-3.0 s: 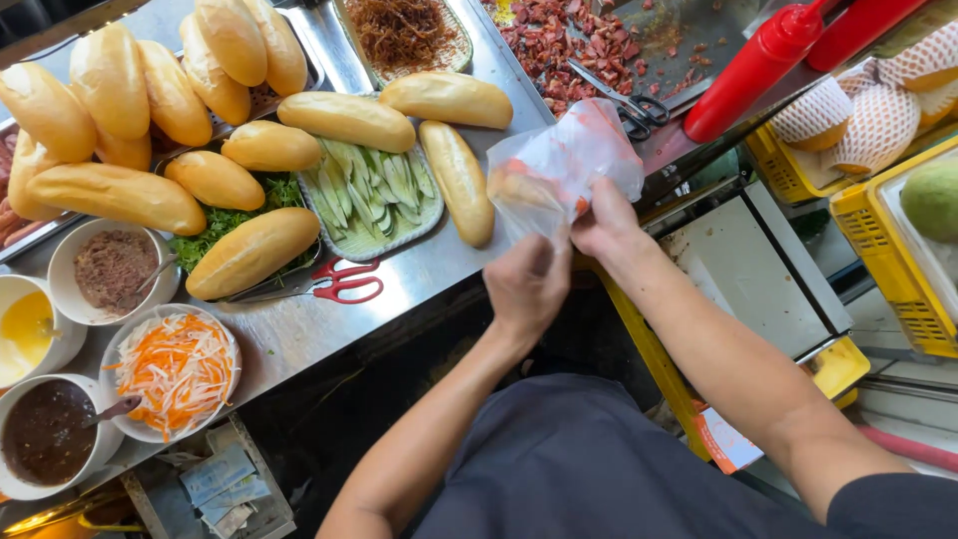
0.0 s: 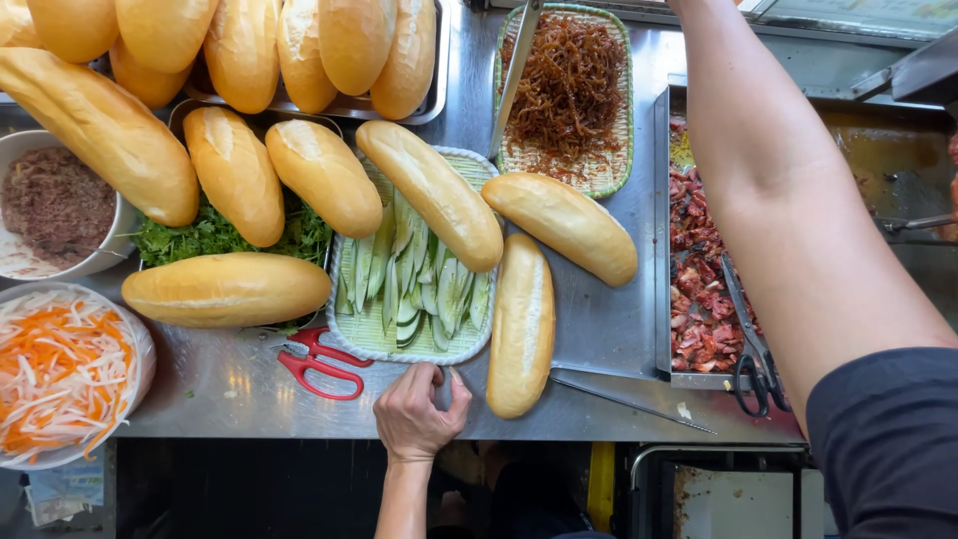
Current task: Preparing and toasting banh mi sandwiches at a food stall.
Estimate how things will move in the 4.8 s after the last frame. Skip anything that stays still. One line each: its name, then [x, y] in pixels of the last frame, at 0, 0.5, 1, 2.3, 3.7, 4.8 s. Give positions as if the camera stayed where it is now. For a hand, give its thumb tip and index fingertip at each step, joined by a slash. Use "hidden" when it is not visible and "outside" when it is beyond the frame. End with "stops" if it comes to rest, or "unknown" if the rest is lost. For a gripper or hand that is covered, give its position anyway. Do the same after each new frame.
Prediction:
pale baguette roll: [521, 325] [521, 325] [521, 325] [521, 325] [521, 325] [577, 309]
banknote: hidden hidden hidden outside [41, 494] hidden
left hand: [457, 376]/[438, 388] [453, 364]/[433, 375] [452, 364]/[429, 378] [446, 361]/[423, 377] outside [604, 370]/[559, 333]

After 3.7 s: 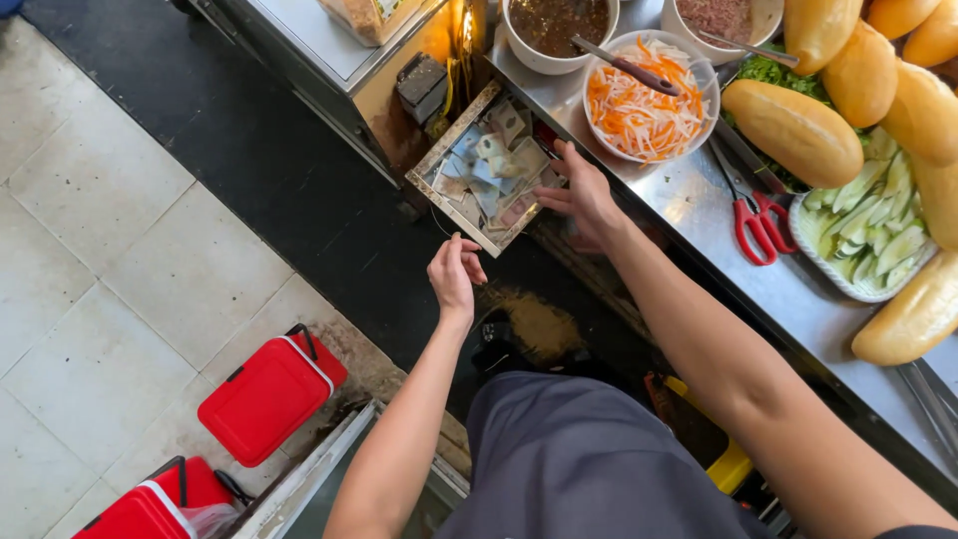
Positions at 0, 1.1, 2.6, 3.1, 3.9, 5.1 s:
red-handled scissors: [745, 204] [745, 204] [757, 204] [825, 367] [934, 372] outside
pale baguette roll: [913, 311] outside [749, 182] [883, 224] outside outside
left hand: [454, 235]/[474, 250] outside/[913, 359] [739, 157]/[752, 200] [883, 189]/[888, 233] outside outside
right hand: [571, 145]/[555, 148] outside [757, 230]/[784, 204] [820, 385]/[825, 379] outside/[907, 356] outside

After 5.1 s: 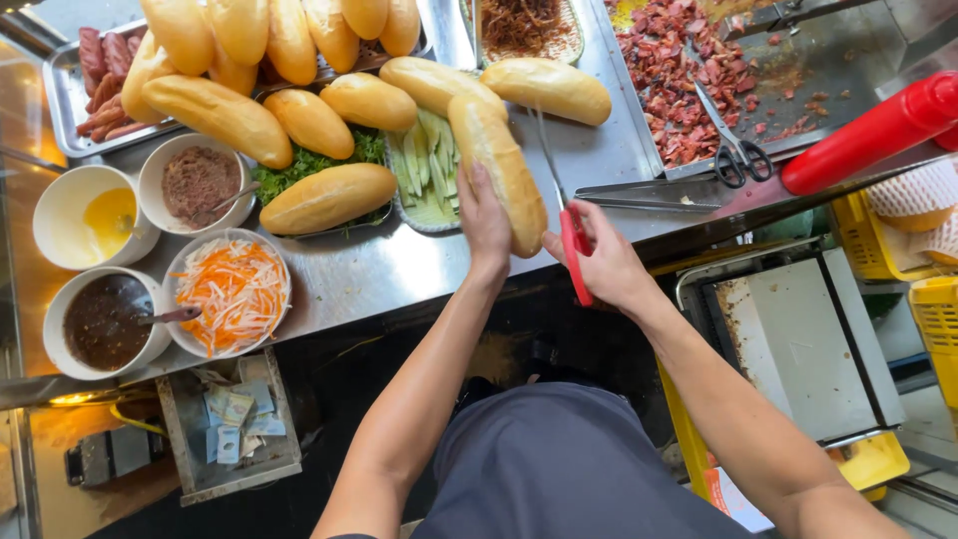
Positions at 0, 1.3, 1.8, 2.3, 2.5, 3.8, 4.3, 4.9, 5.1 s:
red-handled scissors: [566, 214] [539, 136] [496, 183] [561, 182] [559, 177] [583, 197] [578, 197] [616, 216] [625, 238]
pale baguette roll: [498, 172] [592, 101] stops
golden baguette roll: [546, 90] [470, 212] [461, 199] [522, 195] [520, 189] [544, 209] [540, 213] [577, 227] [586, 248]
slim baguette roll: hidden hidden hidden hidden hidden hidden outside [421, 11] outside
left hand: [473, 167]/[474, 155] [422, 204]/[408, 195] [314, 64]/[298, 63] outside outside outside outside [426, 27]/[404, 15] outside
right hand: [547, 239]/[574, 204] [530, 165]/[527, 129] [488, 224]/[478, 181] [546, 219]/[545, 177] [545, 212]/[543, 171] [569, 233]/[570, 192] [566, 235]/[567, 195] [601, 244]/[605, 212] [611, 265]/[616, 230]

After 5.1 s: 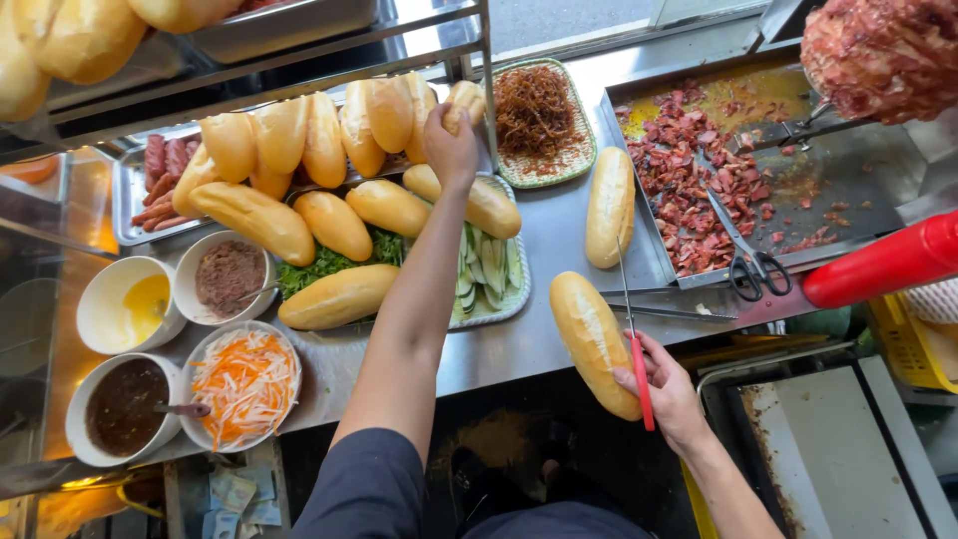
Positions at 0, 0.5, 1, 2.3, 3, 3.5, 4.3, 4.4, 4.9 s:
red-handled scissors: [633, 341] [607, 295] [543, 317] [493, 391] [488, 357] [514, 330] [626, 270] [621, 264] [575, 308]
golden baguette roll: [596, 344] [563, 294] [442, 281] [380, 270] [428, 297] [464, 305] [596, 269] [594, 261] [575, 263]
long baguette roll: [473, 201] [473, 201] [473, 201] [473, 201] [473, 201] [473, 201] [473, 201] [490, 201] [463, 252]
slim baguette roll: [464, 106] [482, 140] stops
left hand: [462, 110]/[448, 105] [486, 214]/[470, 202] [410, 275]/[424, 251] [332, 270]/[344, 242] [406, 299]/[392, 272] [454, 302]/[434, 269] [531, 189]/[448, 159] [525, 195]/[444, 172] [433, 251]/[469, 232]
right hand: [618, 373]/[624, 332] [585, 326]/[599, 282] [533, 347]/[532, 309] [510, 411]/[487, 414] [491, 371]/[474, 379] [523, 340]/[500, 352] [605, 290]/[621, 272] [599, 281]/[619, 266] [574, 326]/[559, 313]

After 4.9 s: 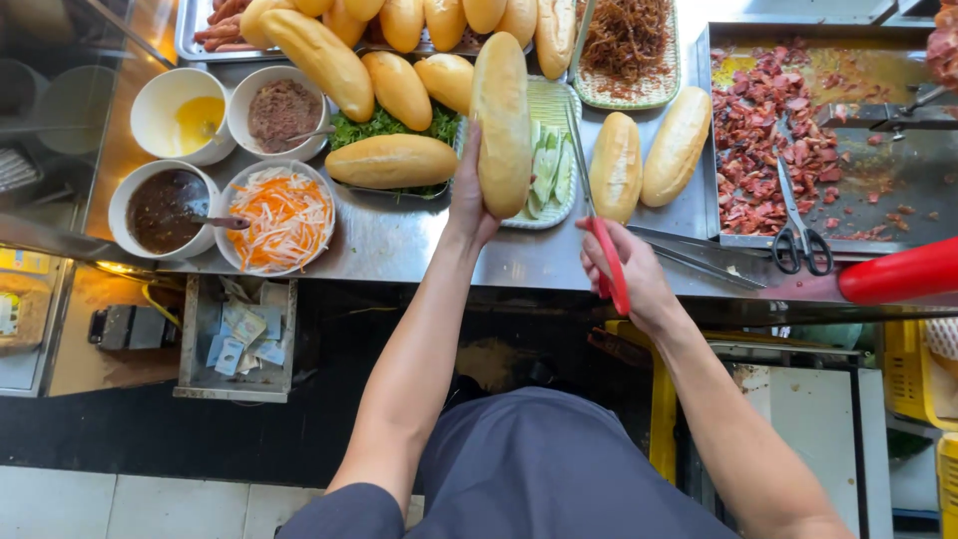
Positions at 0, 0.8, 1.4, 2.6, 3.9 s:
red-handled scissors: [594, 223] [534, 285] [517, 252] [571, 247] [576, 256]
long baguette roll: [501, 124] [438, 120] [466, 157] [505, 193] [568, 164]
golden baguette roll: [446, 81] [446, 81] [446, 81] [446, 81] [485, 115]
left hand: [470, 124]/[512, 120] [404, 112]/[426, 94] [437, 154]/[450, 132] [498, 182]/[484, 162] [456, 113]/[502, 107]
right hand: [588, 239]/[576, 226] [543, 306]/[519, 305] [523, 270]/[498, 269] [587, 255]/[549, 270] [582, 277]/[553, 271]

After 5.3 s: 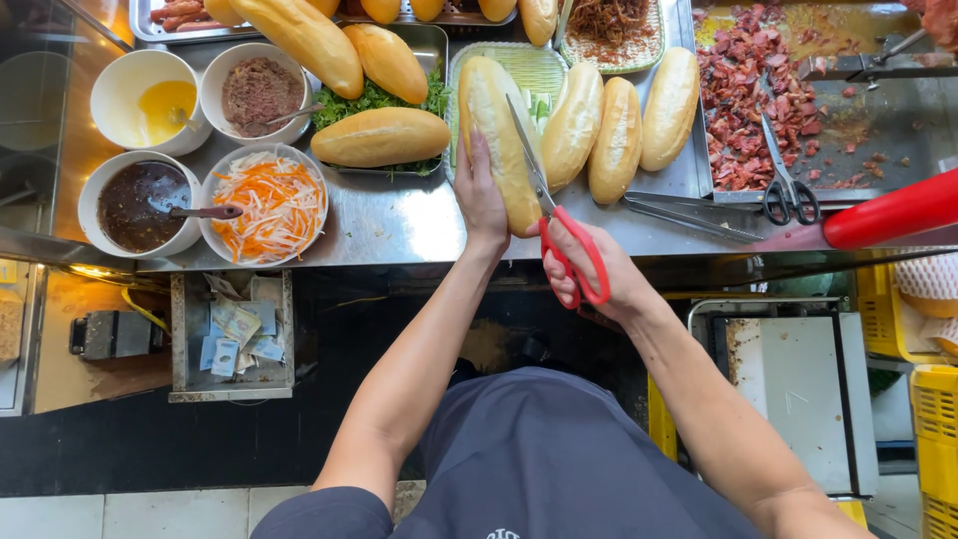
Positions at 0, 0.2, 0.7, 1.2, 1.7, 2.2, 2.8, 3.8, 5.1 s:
red-handled scissors: [548, 208] [547, 218] [572, 200] [678, 140] [715, 113] [673, 144] [562, 158] [493, 224] [508, 188]
golden baguette roll: [498, 144] [493, 146] [517, 156] [645, 119] [646, 96] stops
golden baguette roll: [380, 136] [380, 136] [380, 136] [380, 136] [380, 136] [373, 125] [489, 155] [405, 117] [453, 156]
left hand: [474, 135]/[484, 112] [469, 137]/[479, 117] [503, 151]/[489, 123] [468, 150]/[466, 163] [399, 129]/[413, 173] [375, 160]/[369, 95] [481, 209]/[488, 135] [373, 109]/[390, 91] [456, 164]/[438, 132]
right hand: [557, 224]/[530, 235] [558, 231]/[529, 247] [572, 217]/[551, 225] [646, 153]/[685, 136] [676, 129]/[708, 127] [647, 155]/[672, 133] [540, 192]/[552, 156] [507, 241]/[482, 248] [522, 197]/[488, 217]

